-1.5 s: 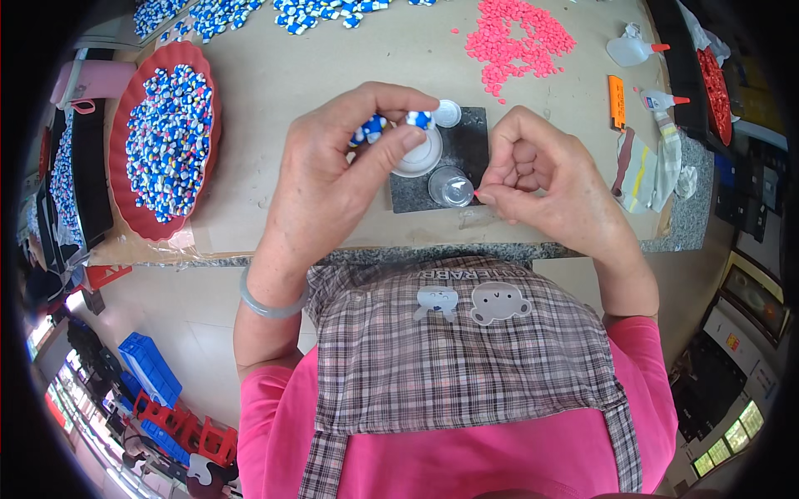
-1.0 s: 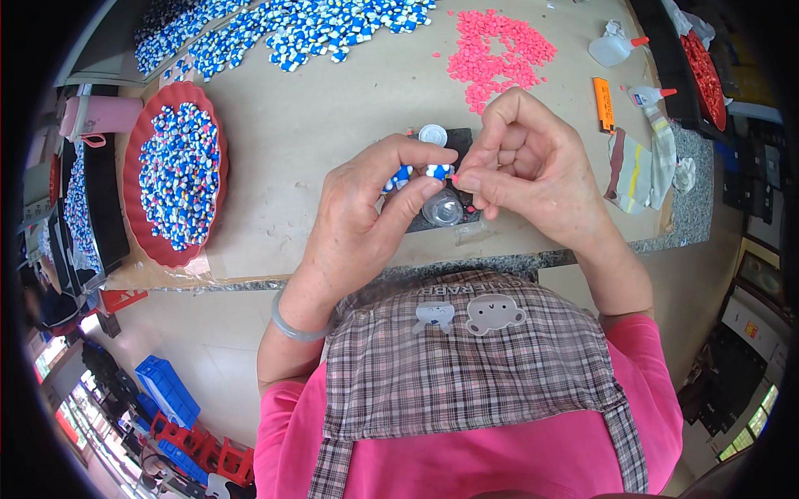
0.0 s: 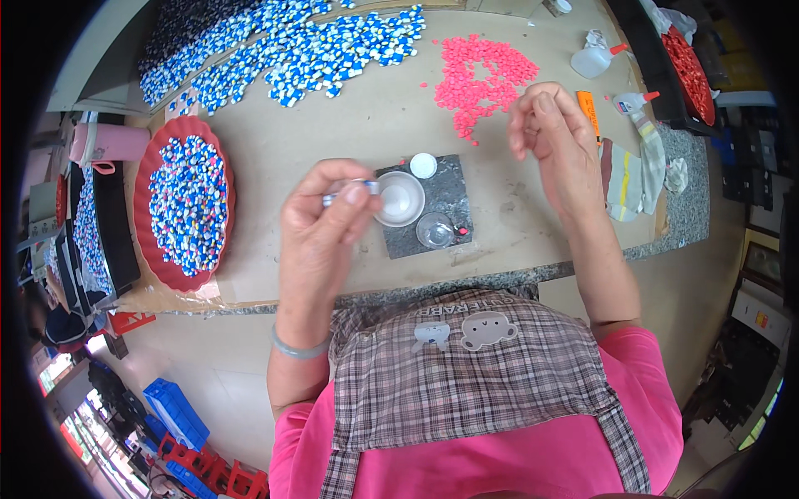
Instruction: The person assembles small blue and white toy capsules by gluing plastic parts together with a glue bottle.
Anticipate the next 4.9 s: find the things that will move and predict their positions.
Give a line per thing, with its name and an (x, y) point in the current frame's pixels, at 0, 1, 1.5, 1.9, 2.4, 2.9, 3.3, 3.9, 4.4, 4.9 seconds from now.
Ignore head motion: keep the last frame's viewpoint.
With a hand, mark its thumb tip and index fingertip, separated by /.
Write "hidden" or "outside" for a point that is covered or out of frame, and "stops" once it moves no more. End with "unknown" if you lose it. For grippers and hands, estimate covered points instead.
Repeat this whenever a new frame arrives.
blue and white toy capsule: hidden hidden (338, 89) (337, 112) (379, 155) (406, 184) (432, 198) (437, 204) (264, 168) (171, 205)
tiny pink plastic part: hidden hidden hidden (483, 178) (463, 229) (457, 235) (452, 209) (444, 200) hidden hidden
left hand: (356, 188)/(363, 168) (286, 108)/(287, 95) (338, 93)/(339, 85) (339, 117)/(338, 103) (375, 167)/(383, 139) (405, 198)/(406, 171) (429, 209)/(427, 187) (430, 213)/(436, 187) (258, 169)/(261, 147) (168, 207)/(163, 198)
right hand: (542, 93)/(521, 107) (489, 149)/(494, 145) (494, 158)/(498, 149) (484, 184)/(491, 174) (467, 230)/(482, 206) (462, 236)/(476, 213) (459, 208)/(481, 185) (448, 203)/(470, 188) (511, 127)/(512, 117) (506, 131)/(507, 125)

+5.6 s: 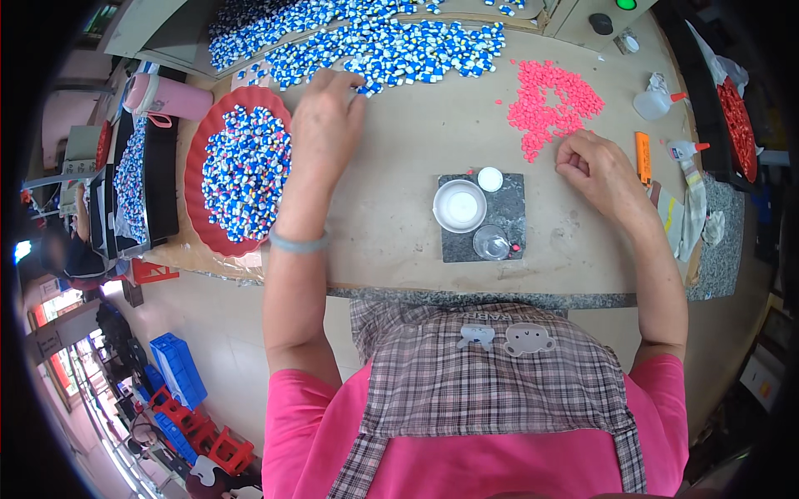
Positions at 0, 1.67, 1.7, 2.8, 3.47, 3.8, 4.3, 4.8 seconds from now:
blue and white toy capsule: hidden (436, 177) (438, 177) (497, 222) hidden hidden hidden hidden
blue and white toy capsule: hidden (389, 92) (389, 92) (389, 92) (389, 92) (389, 92) (398, 96) (406, 102)
left hand: (358, 97)/(358, 83) (433, 186)/(436, 152) (434, 187)/(438, 154) (494, 227)/(497, 213) (224, 171)/(216, 156) (348, 123)/(348, 99) (392, 103)/(396, 91) (407, 107)/(410, 95)
right hand: (570, 166)/(575, 165) (516, 248)/(528, 226) (515, 248)/(529, 226) (509, 223)/(534, 202) (563, 150)/(566, 142) (553, 145)/(559, 142) (563, 165)/(559, 155) (562, 176)/(562, 167)

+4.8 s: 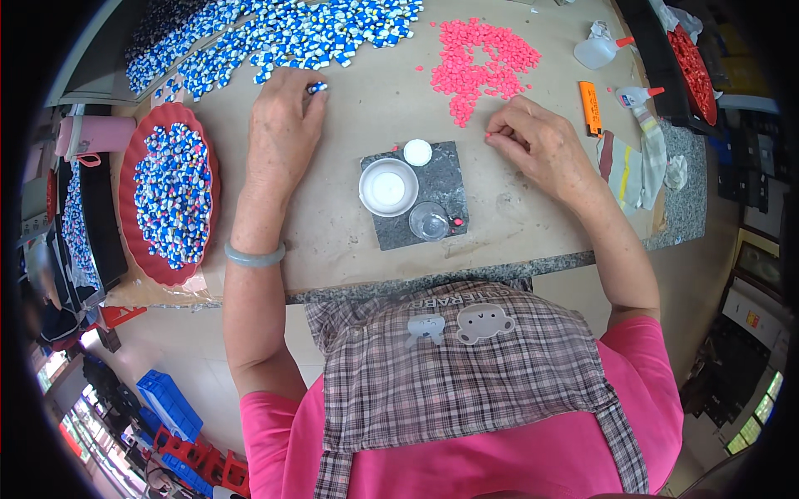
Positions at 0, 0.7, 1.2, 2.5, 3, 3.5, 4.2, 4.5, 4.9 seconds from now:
blue and white toy capsule: (317, 87) (340, 129) (344, 141) (413, 185) (427, 192) (421, 197) hidden hidden hidden
tiny pink plastic part: (487, 135) hidden hidden (448, 219) (438, 195) (432, 191) hidden hidden hidden
left hand: (320, 92)/(322, 80) (335, 140)/(346, 110) (341, 146)/(348, 119) (407, 196)/(407, 164) (424, 203)/(427, 178) (416, 203)/(422, 184) (133, 202)/(123, 184) (260, 117)/(259, 90) (279, 90)/(283, 66)
right hand: (501, 138)/(500, 128) (501, 139)/(505, 134) (479, 181)/(479, 174) (453, 222)/(475, 194) (445, 195)/(471, 167) (442, 198)/(460, 183) (551, 76)/(538, 50) (520, 95)/(501, 76) (545, 121)/(538, 110)

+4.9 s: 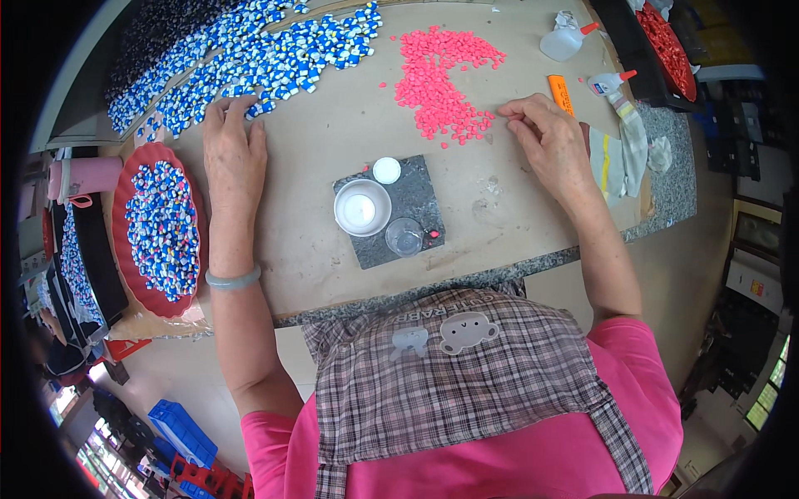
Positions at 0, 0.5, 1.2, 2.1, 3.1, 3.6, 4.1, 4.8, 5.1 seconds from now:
blue and white toy capsule: hidden hidden (287, 140) (300, 155) (311, 165) (315, 170) (304, 165) (337, 184) (345, 195)
tiny pink plastic part: hidden hidden (499, 119) hidden (439, 192) hidden hidden (431, 229) (428, 238)
left hand: (252, 122)/(252, 97) (290, 130)/(298, 102) (292, 144)/(296, 125) (303, 166)/(304, 139) (300, 169)/(314, 148) (303, 171)/(315, 159) (303, 167)/(318, 151) (337, 190)/(341, 163) (342, 205)/(347, 177)
right hand: (515, 121)/(507, 111) (496, 121)/(499, 114) (517, 116)/(514, 109) (508, 126)/(505, 120) (444, 189)/(437, 183) (441, 186)/(433, 183) (442, 194)/(437, 190) (433, 230)/(438, 203) (430, 241)/(438, 214)

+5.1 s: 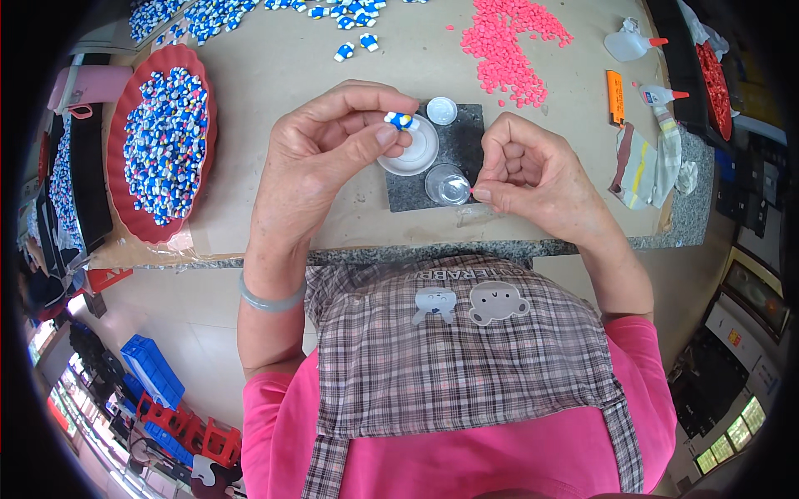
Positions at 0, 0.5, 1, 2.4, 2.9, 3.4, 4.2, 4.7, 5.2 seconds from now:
blue and white toy capsule: (401, 121) (442, 150) (454, 152) hidden hidden hidden hidden hidden hidden
blue and white toy capsule: (345, 51) (345, 51) (345, 51) (345, 51) (337, 51) (324, 48) (357, 95) (366, 99) (375, 104)
tiny pink plastic part: (473, 191) (478, 182) (468, 156) hidden hidden hidden hidden hidden hidden
tiny pink plastic part: hidden hidden hidden hidden hidden hidden (517, 135) (507, 142) (503, 141)
left hand: (397, 131)/(407, 103) (434, 159)/(438, 131) (450, 165)/(454, 137) (268, 88)/(269, 61) (342, 64)/(343, 45) (318, 56)/(323, 43) (352, 99)/(360, 73) (361, 102)/(373, 78) (369, 109)/(382, 84)
right hand: (474, 195)/(491, 168) (482, 185)/(506, 161) (476, 159)/(504, 135) (547, 93)/(551, 90) (557, 108)/(545, 97) (553, 108)/(547, 97) (524, 141)/(528, 135) (511, 148)/(517, 139) (505, 148)/(509, 139)

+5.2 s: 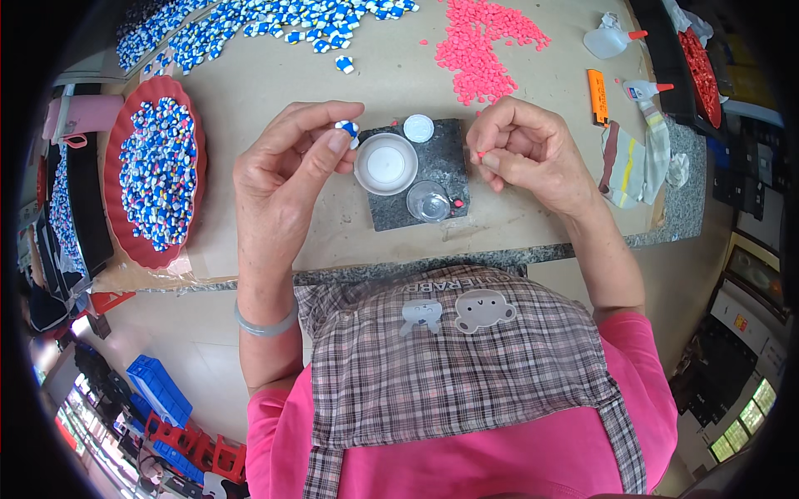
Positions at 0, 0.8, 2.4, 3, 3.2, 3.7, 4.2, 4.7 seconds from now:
blue and white toy capsule: (348, 131) (448, 150) (438, 173) (407, 159) (386, 152) (396, 165) (427, 162) hidden
tiny pink plastic part: (481, 155) (478, 151) (468, 174) (471, 189) (459, 204) (452, 205) (448, 165) hidden
left hand: (345, 135)/(356, 109) (460, 157)/(465, 144) (455, 179)/(453, 169) (428, 169)/(421, 152) (398, 165)/(401, 143) (396, 176)/(400, 148) (423, 173)/(422, 150) (423, 170)/(428, 157)
right hand: (484, 161)/(487, 152) (480, 160)/(485, 143) (475, 173)/(496, 144) (474, 187)/(489, 143) (466, 201)/(478, 159) (456, 201)/(477, 170) (457, 168)/(487, 125) (448, 163)/(479, 124)

